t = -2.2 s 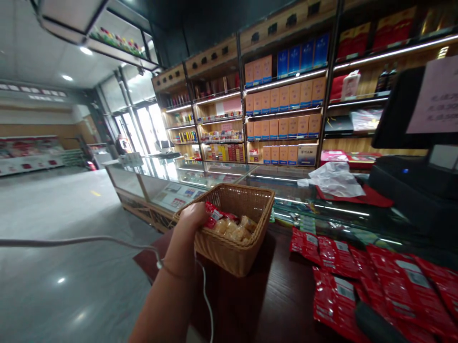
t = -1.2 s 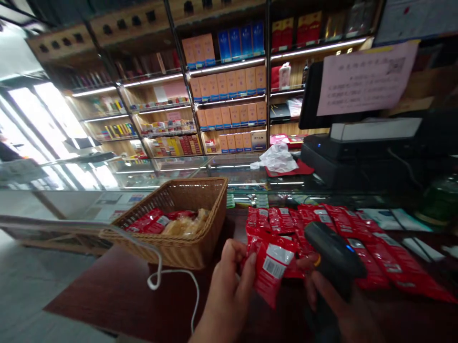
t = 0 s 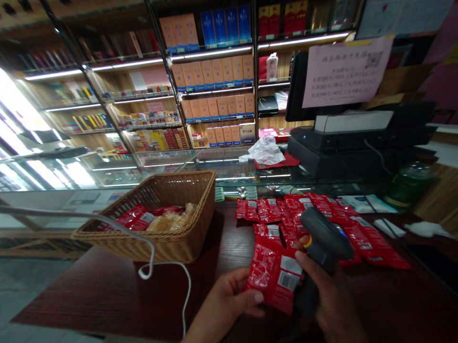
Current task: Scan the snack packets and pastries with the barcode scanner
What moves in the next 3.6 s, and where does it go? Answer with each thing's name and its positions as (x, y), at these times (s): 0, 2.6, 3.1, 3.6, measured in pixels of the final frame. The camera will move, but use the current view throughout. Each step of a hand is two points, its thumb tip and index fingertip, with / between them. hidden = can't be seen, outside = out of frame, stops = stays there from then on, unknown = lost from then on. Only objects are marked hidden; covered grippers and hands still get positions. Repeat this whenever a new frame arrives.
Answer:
black barcode scanner: (322, 248) hidden hidden (307, 241)
red snack packet: (275, 274) (239, 246) (239, 246) hidden
red snack packet: hidden (137, 223) (133, 215) (248, 252)
left hand: (268, 298)/(270, 280) (141, 212)/(135, 210) (128, 205)/(126, 201) (224, 246)/(219, 218)

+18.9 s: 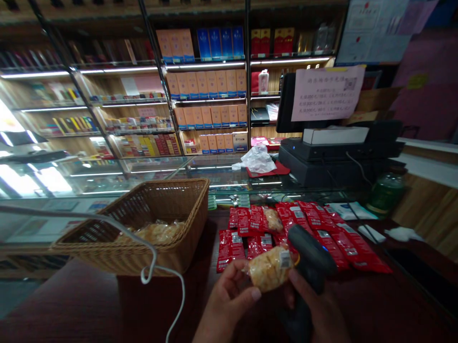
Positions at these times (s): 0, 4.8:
clear-wrapped yellow pastry: (270, 269) (242, 237)
left hand: (260, 289)/(254, 268) (254, 260)/(242, 255)
right hand: (289, 268)/(289, 281) (280, 277)/(290, 289)

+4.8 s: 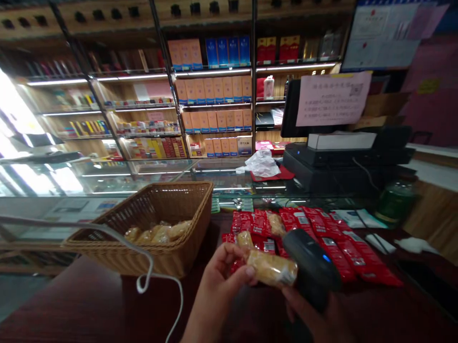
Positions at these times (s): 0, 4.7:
clear-wrapped yellow pastry: (272, 269) (270, 245)
left hand: (256, 264)/(245, 259) (275, 292)/(270, 265)
right hand: (283, 284)/(293, 297) (292, 293)/(299, 303)

